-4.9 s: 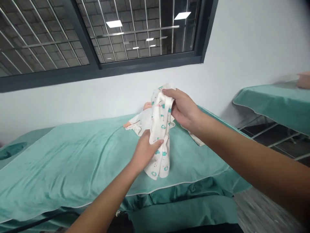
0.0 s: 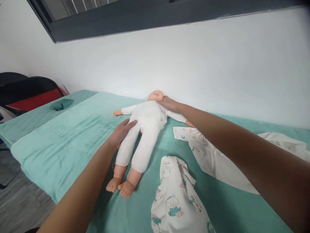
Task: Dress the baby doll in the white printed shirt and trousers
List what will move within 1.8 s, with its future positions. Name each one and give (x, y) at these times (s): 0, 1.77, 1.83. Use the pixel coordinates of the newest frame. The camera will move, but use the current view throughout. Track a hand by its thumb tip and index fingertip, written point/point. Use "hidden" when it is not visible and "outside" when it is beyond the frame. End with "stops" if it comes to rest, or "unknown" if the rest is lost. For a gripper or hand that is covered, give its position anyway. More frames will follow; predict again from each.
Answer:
teal-patterned baby shirt: (228, 162) outside (244, 216)

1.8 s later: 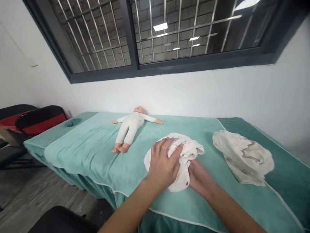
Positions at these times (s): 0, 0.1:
teal-patterned baby shirt: (180, 165) (176, 157)
left hand: (177, 160)/(183, 147) (179, 169)/(179, 150)

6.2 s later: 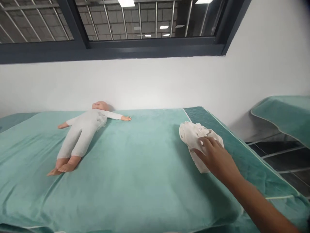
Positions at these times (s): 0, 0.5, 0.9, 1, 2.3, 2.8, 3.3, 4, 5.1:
white printed baby shirt: (198, 142) (183, 138) (159, 140) (158, 140) (158, 138) (151, 138) (154, 134) (156, 134) (166, 188)
right hand: (195, 149)/(197, 145) (170, 129)/(172, 133) (161, 128)/(160, 122) (160, 134)/(159, 125) (207, 139)/(214, 138) (157, 127)/(156, 124) (163, 122)/(166, 123) (167, 120)/(166, 120) (223, 137)/(211, 139)

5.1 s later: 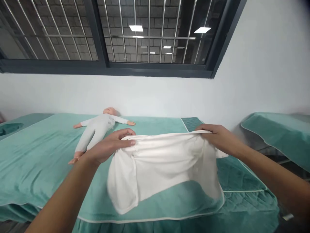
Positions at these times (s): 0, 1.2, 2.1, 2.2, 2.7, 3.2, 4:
white printed baby shirt: (165, 165) (155, 140) stops
left hand: (137, 140)/(134, 141) (146, 130)/(144, 125) stops
right hand: (204, 136)/(197, 137) (160, 131)/(164, 126) (162, 128)/(165, 126) stops

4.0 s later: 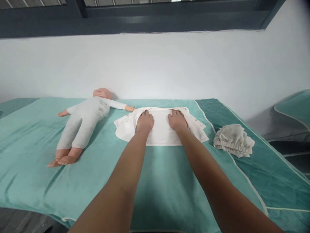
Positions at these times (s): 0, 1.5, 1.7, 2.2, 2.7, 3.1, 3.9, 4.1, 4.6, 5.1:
white printed baby shirt: (161, 127) (159, 127) (158, 127) (157, 128) (155, 129) (157, 129) (160, 128) (161, 129) (161, 129) (157, 129)
left hand: (151, 115)/(147, 111) (140, 121)/(144, 115) (119, 125)/(116, 122) (112, 119)/(111, 118) (136, 125)/(138, 123) (147, 135)/(144, 139) (138, 126)/(138, 132) (138, 126)/(138, 132) (138, 126)/(138, 132) (133, 121)/(135, 124)
right hand: (170, 114)/(173, 111) (170, 114)/(173, 112) (171, 114)/(173, 112) (171, 115)/(173, 113) (163, 120)/(164, 115) (152, 130)/(152, 121) (200, 119)/(200, 117) (215, 113)/(216, 106) (187, 117)/(186, 119) (156, 128)/(155, 121)

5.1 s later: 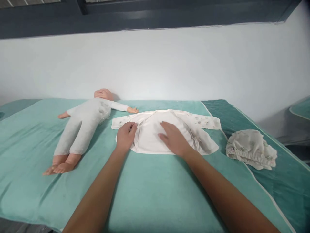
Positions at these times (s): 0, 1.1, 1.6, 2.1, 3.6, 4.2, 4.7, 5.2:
baby doll: (88, 116) (89, 120) (93, 114) (165, 122) (174, 127) (172, 127) (172, 130) (169, 126)
white printed baby shirt: (161, 132) (163, 137) (163, 137) (163, 137) (155, 136) (152, 137) (152, 136) (161, 136)
left hand: (136, 125)/(138, 128) (77, 120)/(82, 124) (81, 108)/(91, 112) (159, 121)/(159, 116) (132, 118)/(131, 118) (133, 117)/(132, 120) (133, 118)/(131, 118) (143, 118)/(143, 117)
right hand: (161, 133)/(160, 125) (101, 102)/(113, 98) (100, 90)/(109, 90) (163, 91)/(170, 90) (136, 118)/(144, 116) (138, 121)/(146, 120) (159, 108)/(157, 106) (182, 111)/(183, 108)

